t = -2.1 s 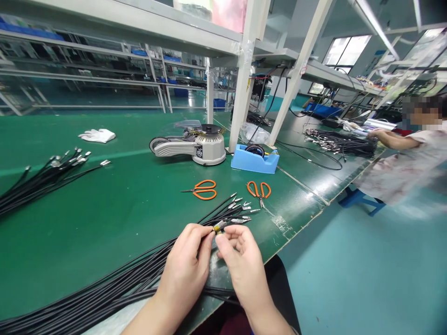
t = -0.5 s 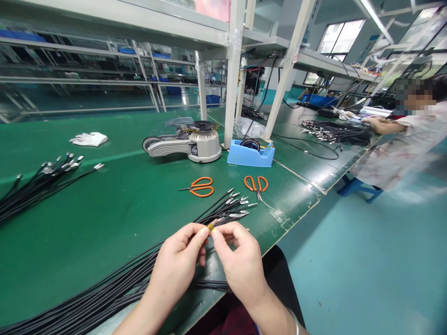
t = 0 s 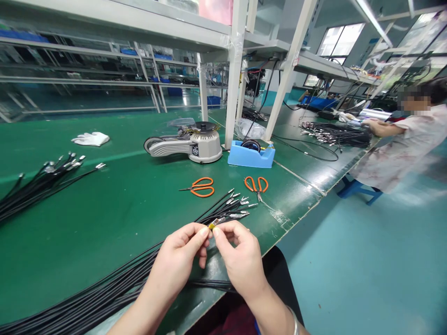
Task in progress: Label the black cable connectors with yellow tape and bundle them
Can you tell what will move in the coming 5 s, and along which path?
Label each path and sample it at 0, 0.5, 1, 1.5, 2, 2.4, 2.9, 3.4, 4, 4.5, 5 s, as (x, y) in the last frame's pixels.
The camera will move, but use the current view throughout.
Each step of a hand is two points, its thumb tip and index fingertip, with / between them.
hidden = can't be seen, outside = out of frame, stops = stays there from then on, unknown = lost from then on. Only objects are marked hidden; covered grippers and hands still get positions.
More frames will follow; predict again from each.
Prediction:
black cable with metal connector: (215, 222) (214, 226) (212, 244) (228, 249) (215, 265) (234, 263) (229, 264) (233, 262) (237, 272) hidden hidden
black cable with metal connector: hidden hidden hidden hidden hidden hidden hidden hidden hidden (230, 218) (258, 215)
piece of yellow tape: (212, 226) (210, 230) (210, 245) (221, 251) (230, 256) (236, 261) (234, 262) (237, 260) hidden hidden hidden
left hand: (213, 227)/(211, 241) (211, 233)/(207, 250) (210, 246)/(204, 266) (229, 249)/(224, 268) (202, 271)/(208, 274) (236, 266)/(233, 283) (231, 268)/(225, 281) (234, 264)/(228, 278) (239, 273)/(233, 294) (224, 224)/(227, 225) (256, 222)/(260, 224)
right hand: (217, 230)/(213, 236) (216, 234)/(213, 239) (217, 242)/(207, 243) (229, 246)/(234, 254) (237, 254)/(240, 260) (240, 257)/(242, 266) (240, 257)/(244, 265) (240, 257)/(243, 265) (243, 268)/(245, 281) (268, 236)/(262, 239) (261, 213)/(261, 219)

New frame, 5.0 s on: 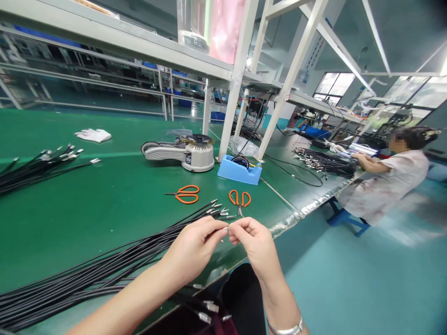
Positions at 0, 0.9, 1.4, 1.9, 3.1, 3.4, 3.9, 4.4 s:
piece of yellow tape: hidden hidden hidden (213, 156) (228, 241) (227, 239) (227, 240) (226, 234)
right hand: (230, 224)/(231, 231) (207, 155)/(205, 158) (206, 144)/(206, 147) (215, 154)/(214, 157) (234, 260)/(227, 243) (234, 258)/(225, 241) (232, 258)/(225, 242) (232, 254)/(224, 240)

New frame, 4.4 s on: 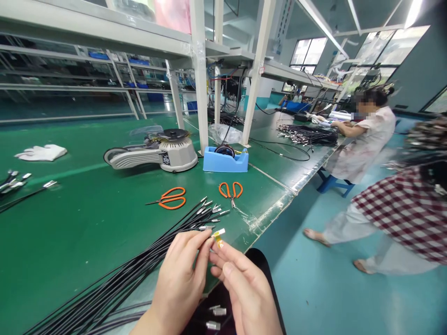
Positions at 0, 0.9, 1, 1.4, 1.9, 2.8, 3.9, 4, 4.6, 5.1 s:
black cable with metal connector: (219, 233) (220, 235) (220, 236) (220, 235) (219, 235) (224, 255) (212, 278) (210, 279) (236, 272) (236, 271)
piece of yellow tape: (218, 239) (218, 240) (218, 240) (216, 239) (215, 239) (219, 259) (236, 270) (238, 270) stops
left hand: (207, 244)/(213, 235) (209, 245)/(214, 245) (210, 244)/(215, 247) (212, 241)/(212, 257) (214, 242)/(211, 258) (220, 261)/(209, 283) (190, 281)/(201, 267) (186, 280)/(196, 276) (236, 275)/(228, 291) (238, 272)/(233, 293)
right hand: (227, 261)/(218, 244) (220, 245)/(218, 250) (221, 245)/(217, 249) (220, 245)/(217, 249) (219, 243)/(217, 248) (227, 260)/(222, 256) (242, 264)/(244, 274) (243, 265)/(246, 275) (247, 262)/(248, 271) (246, 265)/(248, 275)

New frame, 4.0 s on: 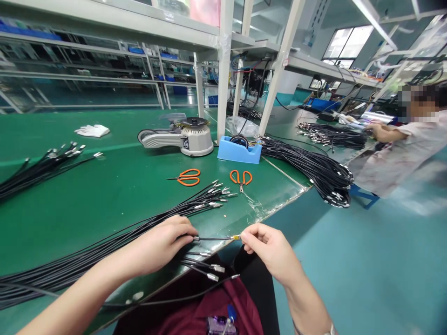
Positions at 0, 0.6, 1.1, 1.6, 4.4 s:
black cable with metal connector: (213, 239) (235, 237) (235, 237) (241, 244) hidden
left hand: (193, 237)/(202, 237) (234, 239)/(227, 251) (237, 237)/(231, 254) (240, 243)/(232, 261) (198, 203)/(207, 203)
right hand: (241, 232)/(243, 242) (245, 231)/(246, 240) (244, 234)/(245, 243) (244, 240)/(246, 250) (216, 137)/(214, 139)

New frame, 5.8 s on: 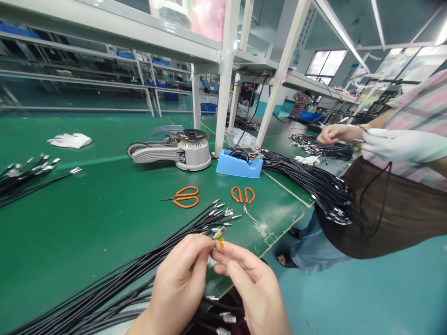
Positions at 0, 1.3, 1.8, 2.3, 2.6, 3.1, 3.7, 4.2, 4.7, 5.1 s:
black cable with metal connector: (220, 232) (219, 232) (218, 232) (218, 231) (219, 230) (217, 226) (215, 228) (214, 228) (213, 229) (215, 248)
piece of yellow tape: (221, 242) (225, 239) (218, 238) (220, 236) (220, 235) (215, 232) (212, 233) (210, 232) (210, 232) (212, 253)
left hand: (207, 249)/(216, 251) (206, 250)/(218, 249) (203, 253)/(220, 246) (202, 253)/(220, 242) (202, 252)/(218, 242) (208, 240)/(212, 242) (209, 237)/(209, 248) (207, 238)/(207, 252) (207, 238)/(207, 258) (212, 255)/(203, 278)
right hand: (230, 262)/(217, 246) (228, 243)/(227, 245) (220, 243)/(220, 252) (220, 244)/(220, 250) (220, 242)/(220, 248) (219, 237)/(218, 240) (217, 237)/(213, 241) (215, 236)/(211, 242) (213, 237)/(211, 242) (214, 252)/(216, 244)

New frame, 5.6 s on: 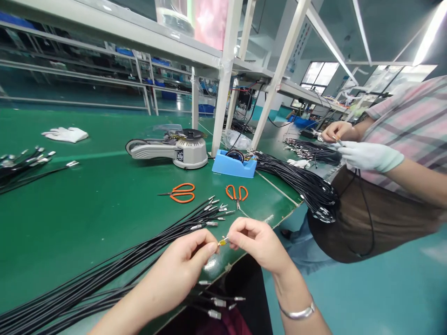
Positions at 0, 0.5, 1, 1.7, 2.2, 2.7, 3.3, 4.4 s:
black cable with metal connector: (224, 241) (234, 256) (219, 263) (238, 267) (237, 281) hidden hidden hidden
black cable with metal connector: hidden hidden hidden hidden hidden (201, 225) (213, 239) (215, 239)
piece of yellow tape: (222, 243) (228, 249) (233, 255) hidden hidden hidden hidden hidden
left hand: (221, 243)/(213, 261) (241, 258)/(229, 284) (205, 276)/(209, 284) (238, 269)/(234, 283) (236, 285)/(237, 303) (187, 230)/(191, 238) (200, 240)/(202, 246) (223, 243)/(210, 255)
right hand: (228, 235)/(228, 242) (234, 258)/(234, 262) (239, 250)/(240, 257) (243, 264)/(244, 273) (240, 277)/(242, 286) (257, 265)/(251, 265) (239, 212)/(239, 204) (240, 214)/(242, 214)

